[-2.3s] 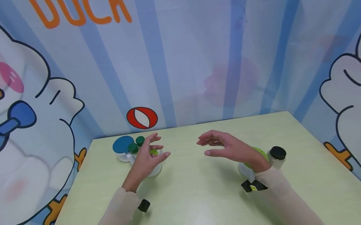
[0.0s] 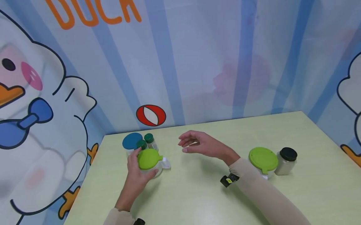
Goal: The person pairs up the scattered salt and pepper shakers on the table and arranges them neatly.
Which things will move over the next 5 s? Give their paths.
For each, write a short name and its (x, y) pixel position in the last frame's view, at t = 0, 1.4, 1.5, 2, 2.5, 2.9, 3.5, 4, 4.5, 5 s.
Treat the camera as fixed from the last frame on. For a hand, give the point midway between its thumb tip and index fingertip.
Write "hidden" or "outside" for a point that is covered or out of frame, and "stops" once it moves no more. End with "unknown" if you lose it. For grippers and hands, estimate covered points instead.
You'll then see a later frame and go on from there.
right hand: (181, 142) (166, 139) (164, 139) (160, 136) (158, 136) (155, 137) (153, 136) (151, 139) stops

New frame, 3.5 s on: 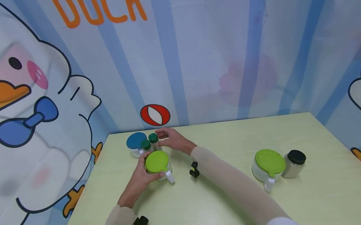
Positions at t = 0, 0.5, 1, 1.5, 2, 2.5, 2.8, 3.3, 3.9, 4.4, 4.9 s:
white seasoning pot with lime green lid: (159, 165) (159, 165) (158, 165) (158, 165) (157, 164) (157, 164) (158, 164) (160, 163) (166, 162) (173, 161) (179, 161)
small glass shaker with green cap: (155, 142) (155, 142) (156, 143) (156, 142) (159, 143) (164, 145) (169, 145) (176, 147) (188, 149) (200, 151) (210, 154)
left hand: (159, 157) (160, 157) (160, 158) (160, 158) (160, 157) (159, 157) (160, 156) (162, 156) (168, 154) (174, 154) (180, 154)
right hand: (157, 136) (155, 139) (155, 140) (154, 139) (157, 139) (162, 140) (166, 139) (173, 140) (184, 142) (196, 145) (205, 145)

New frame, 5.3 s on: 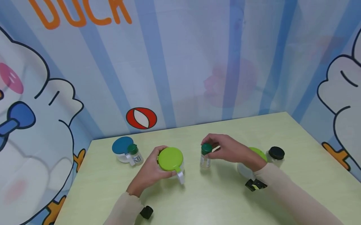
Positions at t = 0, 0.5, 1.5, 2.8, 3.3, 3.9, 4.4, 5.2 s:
white seasoning pot with lime green lid: (171, 162) (179, 162) (193, 161) (209, 163) (213, 164) stops
small glass shaker with green cap: (206, 155) (213, 156) (224, 155) (229, 158) stops
left hand: (173, 155) (180, 155) (193, 155) (208, 156) stops
right hand: (201, 148) (209, 148) (219, 148) (224, 152) stops

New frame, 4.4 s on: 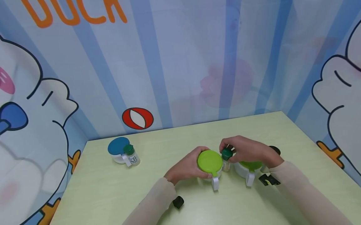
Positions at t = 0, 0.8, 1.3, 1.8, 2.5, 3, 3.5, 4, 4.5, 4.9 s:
left hand: (208, 159) (208, 157) (205, 156) (199, 155) (188, 155) (181, 156) (175, 157) (169, 157) (160, 157) (154, 156)
right hand: (221, 154) (221, 153) (219, 153) (217, 153) (208, 150) (202, 150) (197, 149) (191, 150) (185, 152) (179, 152)

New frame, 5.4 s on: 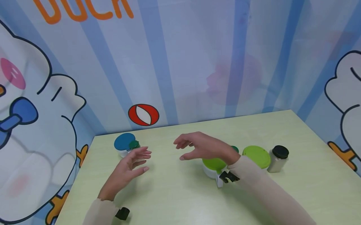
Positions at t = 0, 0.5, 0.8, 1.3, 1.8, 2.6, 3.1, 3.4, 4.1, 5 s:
left hand: (151, 153) (145, 152) (141, 152) (135, 151) (129, 148) (127, 144) (125, 142) (124, 141) (124, 139) (127, 139)
right hand: (177, 149) (172, 149) (170, 150) (166, 150) (162, 149) (157, 148) (154, 148) (152, 147) (147, 145) (144, 144)

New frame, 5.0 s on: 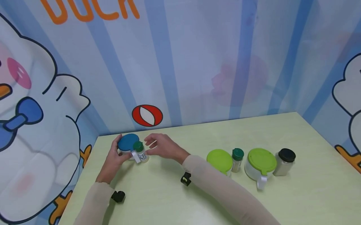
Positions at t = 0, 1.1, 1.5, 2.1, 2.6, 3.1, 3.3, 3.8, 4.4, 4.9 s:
white seasoning pot with blue lid: (129, 146) (130, 147) (130, 148) (131, 149) (132, 152) (133, 154) (135, 154) (140, 155) (146, 158) (151, 158)
small labeled shaker with green cap: (141, 152) (143, 153) (143, 153) (145, 153) (151, 153) (155, 151) (157, 153) (162, 154) (169, 156) (174, 158)
left hand: (130, 140) (134, 142) (134, 142) (134, 143) (134, 145) (136, 147) (137, 148) (142, 148) (148, 151) (153, 152)
right hand: (147, 144) (143, 147) (142, 147) (144, 147) (150, 147) (153, 146) (155, 148) (160, 148) (166, 150) (170, 151)

